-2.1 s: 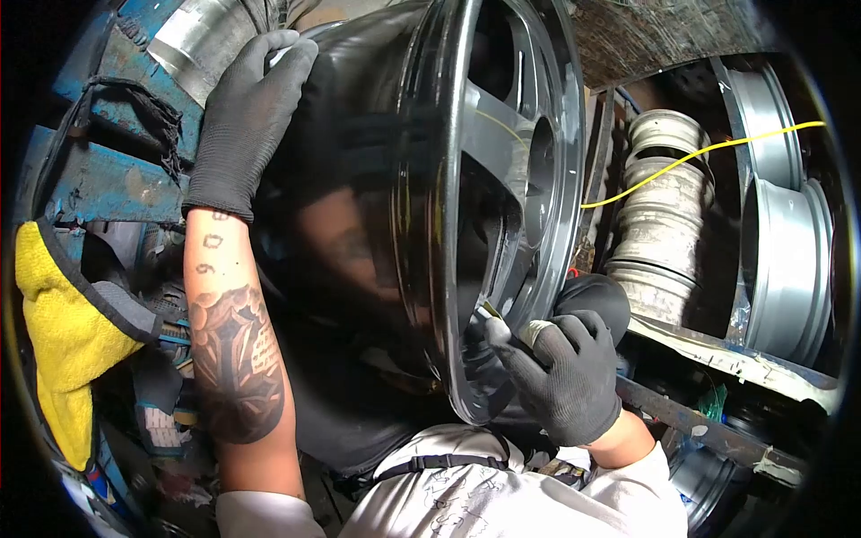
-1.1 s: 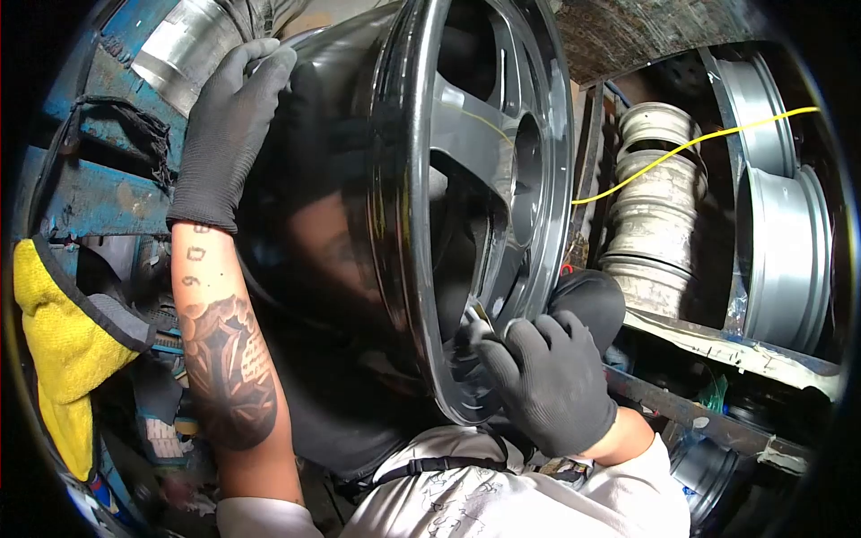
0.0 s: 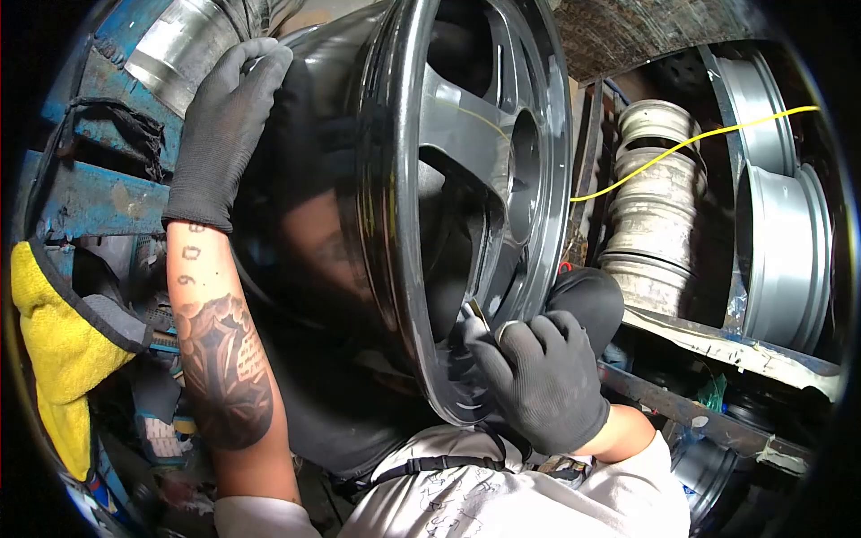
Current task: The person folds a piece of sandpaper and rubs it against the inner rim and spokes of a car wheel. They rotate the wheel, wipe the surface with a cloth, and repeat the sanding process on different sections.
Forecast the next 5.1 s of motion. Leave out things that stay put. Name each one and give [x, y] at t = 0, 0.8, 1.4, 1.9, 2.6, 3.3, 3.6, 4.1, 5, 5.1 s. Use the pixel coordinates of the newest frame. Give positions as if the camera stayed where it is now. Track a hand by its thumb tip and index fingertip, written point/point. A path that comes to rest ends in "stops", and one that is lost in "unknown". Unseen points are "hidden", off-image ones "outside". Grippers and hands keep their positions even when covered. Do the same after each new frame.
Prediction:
small piece of gray sandpaper: [475, 313] [519, 286] [512, 314] [483, 303] [476, 301] [487, 307] [482, 300] [483, 305] [482, 300] [480, 295]
right hand: [495, 361]/[481, 334] [520, 334]/[478, 293] [532, 360]/[501, 316] [522, 347]/[487, 308] [507, 348]/[488, 322] [520, 356]/[484, 320] [512, 354]/[475, 310] [488, 346]/[506, 321] [506, 349]/[484, 318] [501, 348]/[480, 315]

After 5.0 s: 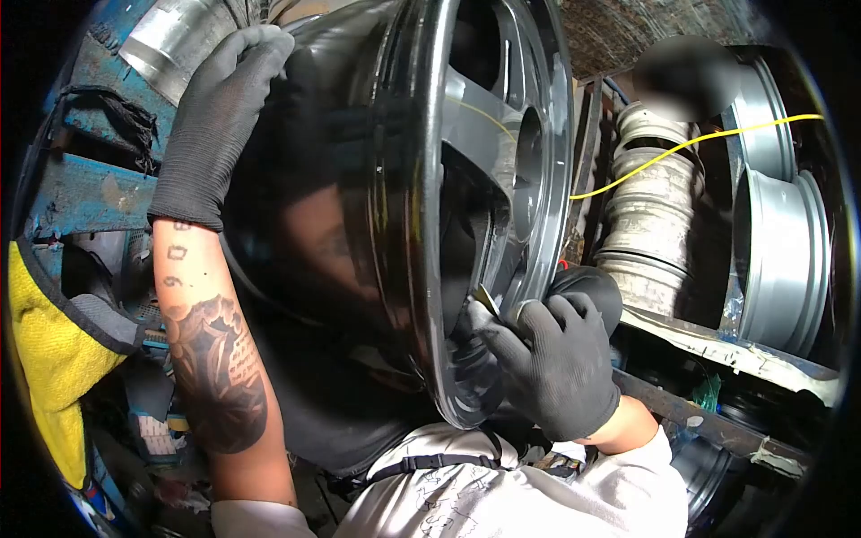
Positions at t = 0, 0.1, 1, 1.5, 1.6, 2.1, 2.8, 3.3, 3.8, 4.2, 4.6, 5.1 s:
small piece of gray sandpaper: [486, 300] [484, 294] [488, 298] [496, 279] hidden hidden hidden hidden [572, 126] [573, 123] [559, 123] [570, 130]
right hand: [509, 350]/[487, 319] [505, 348]/[484, 315] [521, 344]/[488, 301] [525, 325]/[488, 277] [530, 307]/[493, 258] [534, 291]/[501, 243] [528, 261]/[499, 233] [547, 235]/[557, 184] [475, 182]/[544, 97] [463, 174]/[534, 88] [457, 170]/[524, 86] [467, 178]/[537, 90]

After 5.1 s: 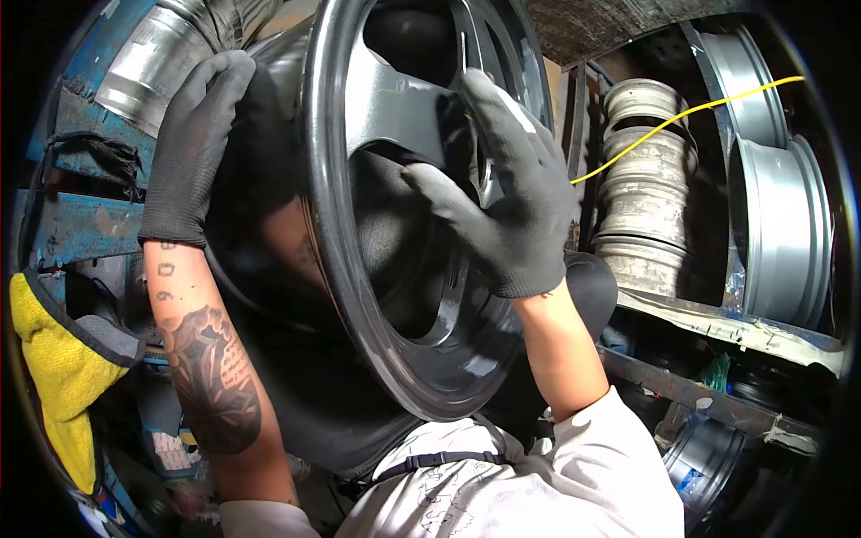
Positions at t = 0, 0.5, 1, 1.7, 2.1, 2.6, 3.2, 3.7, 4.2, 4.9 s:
black five-spoke car wheel: [396, 184] [391, 188] [416, 180] [427, 151] [438, 164] stops
small piece of gray sandpaper: [515, 110] [536, 140] [543, 224] [554, 252] [613, 149] [624, 105] [650, 115] [668, 129] [661, 129] [644, 120]
left hand: [249, 62]/[250, 62] [241, 60]/[244, 60] [241, 55]/[245, 58] [180, 26]/[200, 6] [714, 124]/[685, 34] [647, 106]/[631, 86] [659, 83]/[647, 82] [671, 102]/[659, 101] [685, 108]/[658, 104] [656, 100]/[643, 93]
right hand: [419, 173]/[473, 76] [438, 175]/[495, 101] [532, 232]/[532, 193] [552, 260]/[554, 205] [612, 188]/[615, 77] [610, 126]/[630, 63] [657, 142]/[651, 86] [676, 168]/[680, 125] [666, 120]/[655, 117] [659, 114]/[650, 103]

